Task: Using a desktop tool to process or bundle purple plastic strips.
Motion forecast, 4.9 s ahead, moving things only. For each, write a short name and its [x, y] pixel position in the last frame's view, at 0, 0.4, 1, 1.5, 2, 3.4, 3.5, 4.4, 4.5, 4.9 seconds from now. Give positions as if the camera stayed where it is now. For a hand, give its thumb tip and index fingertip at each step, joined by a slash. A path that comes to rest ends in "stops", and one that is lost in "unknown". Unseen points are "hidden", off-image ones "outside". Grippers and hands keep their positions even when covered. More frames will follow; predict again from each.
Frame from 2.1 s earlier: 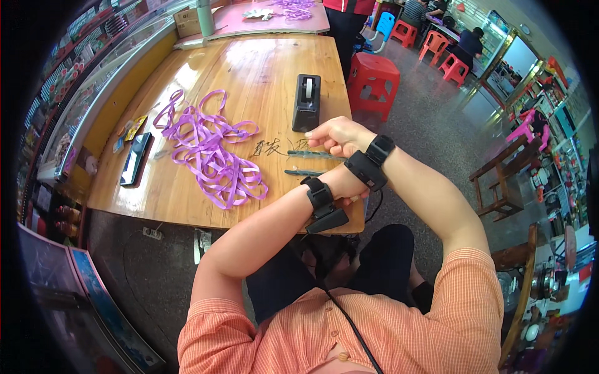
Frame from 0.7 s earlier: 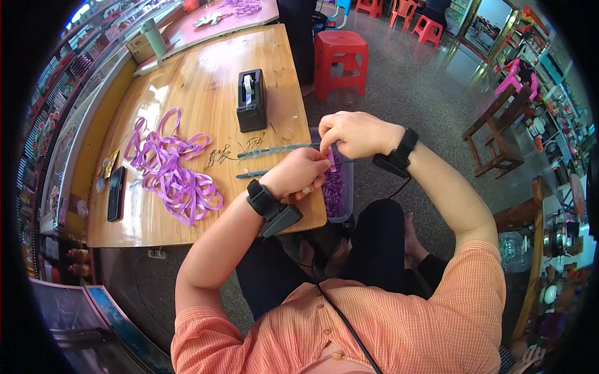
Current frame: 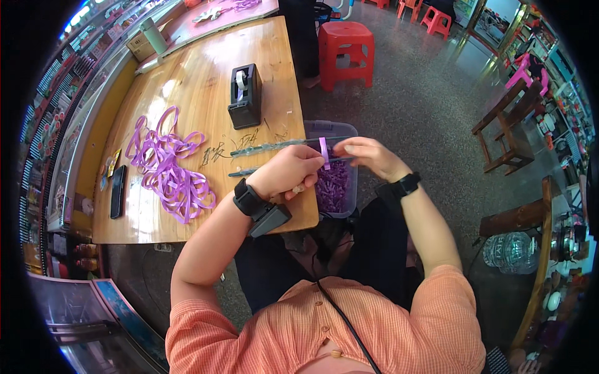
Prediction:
purple plastic strip: [325, 153] [324, 154] [324, 154] [325, 154] [323, 154] [322, 153] [322, 154] [357, 149] [366, 148] hidden
left hand: [322, 163]/[324, 168] [321, 163]/[323, 169] [321, 163]/[323, 170] [312, 149]/[306, 154] [312, 143]/[307, 153] [318, 143]/[310, 151] [319, 143]/[311, 150] [250, 139]/[247, 136] [209, 143]/[201, 140] [217, 144]/[216, 143]
right hand: [348, 149]/[340, 154] [330, 152]/[323, 154] [332, 146]/[320, 148] [329, 144]/[320, 148] [328, 149]/[318, 153] [330, 144]/[322, 149] [331, 144]/[322, 148] [359, 141]/[350, 144] [370, 140]/[360, 143] [370, 138]/[370, 133]

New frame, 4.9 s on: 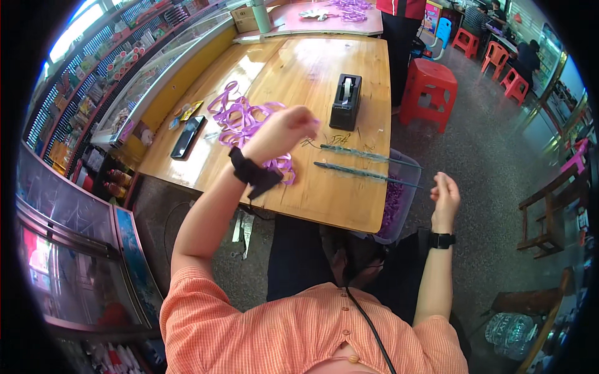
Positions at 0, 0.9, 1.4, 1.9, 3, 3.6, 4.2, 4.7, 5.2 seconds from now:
purple plastic strip: [313, 125] [403, 203] [426, 180] [395, 170] [382, 205] [379, 211] stops
left hand: [313, 131]/[311, 130] [371, 189]/[371, 192] [397, 175]/[399, 173] [390, 163]/[396, 157] [386, 167]/[397, 159] [365, 250]/[365, 242] [366, 268]/[365, 264] [369, 250]/[371, 247] [369, 253]/[369, 255]
right hand: [436, 176]/[436, 173] [427, 220]/[420, 218] [431, 174]/[431, 172] [401, 162]/[398, 160] [373, 218]/[367, 221] [365, 248]/[357, 249] [370, 237]/[366, 242] [357, 263]/[355, 271] [360, 266]/[358, 270]

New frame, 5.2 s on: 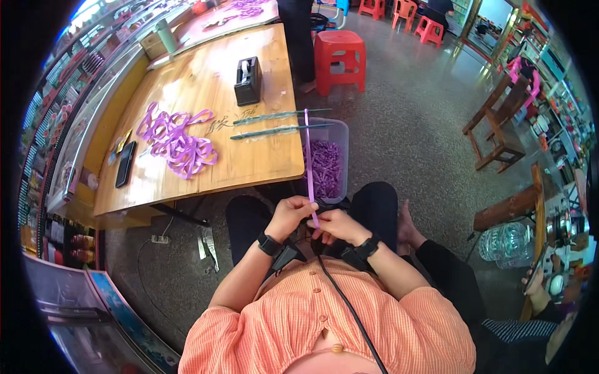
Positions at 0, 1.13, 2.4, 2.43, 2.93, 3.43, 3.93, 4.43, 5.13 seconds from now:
purple plastic strip: [310, 168] [314, 165] [320, 175] [318, 175] [316, 169] [309, 88] [304, 101] [308, 105] [311, 131]
left hand: [314, 206]/[315, 209] [325, 204]/[322, 211] [329, 240]/[327, 237] [327, 241]/[327, 239] [329, 236]/[337, 240] [274, 108]/[274, 87] [301, 104]/[299, 103] [308, 113]/[304, 114] [309, 112]/[305, 114]
right hand: [312, 221]/[313, 227] [307, 125]/[304, 121] [309, 138]/[306, 143] [309, 139]/[306, 145] [325, 197]/[318, 186] [313, 62]/[305, 60] [297, 81]/[300, 86] [307, 97]/[311, 99] [309, 152]/[307, 152]

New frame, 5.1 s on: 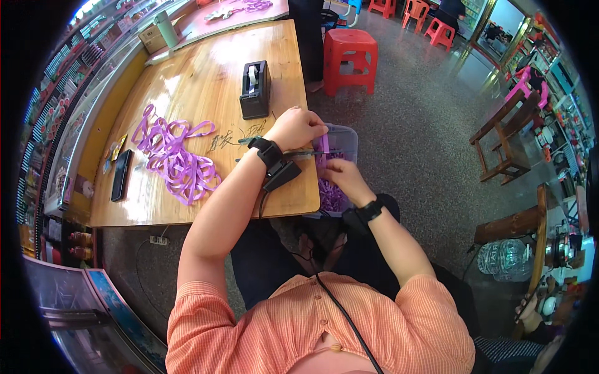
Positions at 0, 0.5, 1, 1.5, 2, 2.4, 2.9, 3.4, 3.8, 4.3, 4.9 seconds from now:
purple plastic strip: [325, 150] [327, 155] [329, 169] [332, 145] [327, 127] [331, 165] [330, 165] [328, 127] [325, 132] [326, 142] [325, 143]
left hand: [324, 131]/[319, 130] [323, 129]/[317, 128] [322, 128]/[316, 126] [323, 127]/[316, 126] [317, 116]/[315, 121] [323, 129]/[320, 128] [320, 129]/[316, 128] [312, 111]/[309, 114] [318, 114]/[313, 115] [322, 132]/[318, 130] [321, 131]/[316, 130]
right hand: [321, 172]/[319, 171] [332, 181]/[332, 181] [338, 217]/[327, 213] [349, 162]/[342, 146] [322, 106]/[320, 97] [337, 213]/[334, 216] [341, 204]/[332, 202] [324, 106]/[323, 97] [319, 111]/[320, 105] [327, 124]/[326, 127] [326, 156]/[322, 159]

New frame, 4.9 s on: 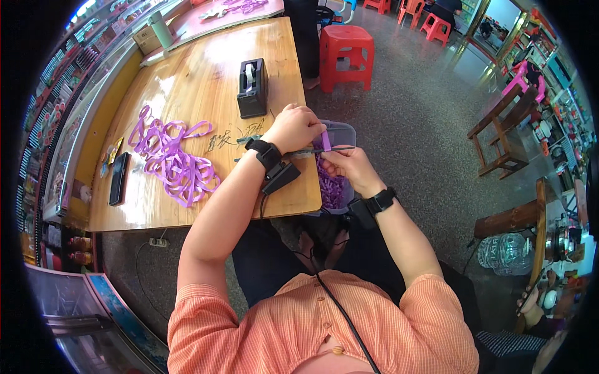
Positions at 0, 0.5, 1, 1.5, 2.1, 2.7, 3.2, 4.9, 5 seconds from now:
left hand: [321, 129]/[316, 128] [321, 144]/[316, 157] [330, 148]/[330, 157] [330, 152]/[330, 164] [334, 149]/[340, 157] [329, 146]/[337, 152] [330, 152]/[330, 160] stops
right hand: [327, 154]/[323, 157] [328, 155]/[323, 161] [320, 123]/[319, 128] [251, 83]/[259, 87] [260, 107]/[263, 112] [261, 107]/[266, 112] [312, 117]/[316, 122] [333, 141]/[322, 141] [335, 140]/[323, 139]

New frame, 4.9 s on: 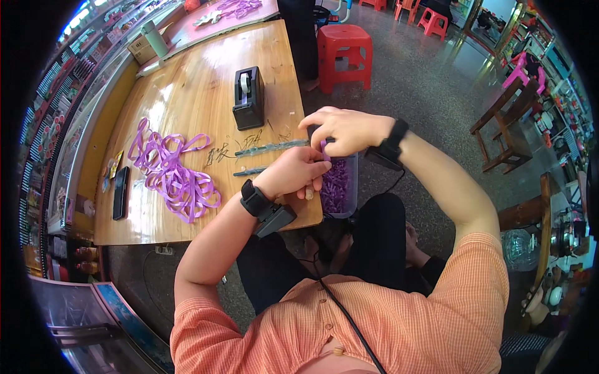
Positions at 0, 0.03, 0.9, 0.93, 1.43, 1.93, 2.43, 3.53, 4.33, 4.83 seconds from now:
left hand: [329, 166]/[328, 170] [328, 166]/[327, 170] [329, 166]/[328, 172] [329, 166]/[328, 172] [329, 166]/[328, 171] [318, 159]/[318, 163] [306, 140]/[310, 140] [317, 165]/[319, 164] [214, 138]/[209, 137] [251, 125]/[262, 127]
right hand: [332, 150]/[321, 150] [334, 149]/[321, 148] [327, 149]/[317, 153] [326, 149]/[315, 152] [327, 147]/[315, 150] [329, 143]/[317, 150] [333, 146]/[316, 151] [330, 140]/[323, 146] [344, 152]/[344, 155] [358, 148]/[356, 135]

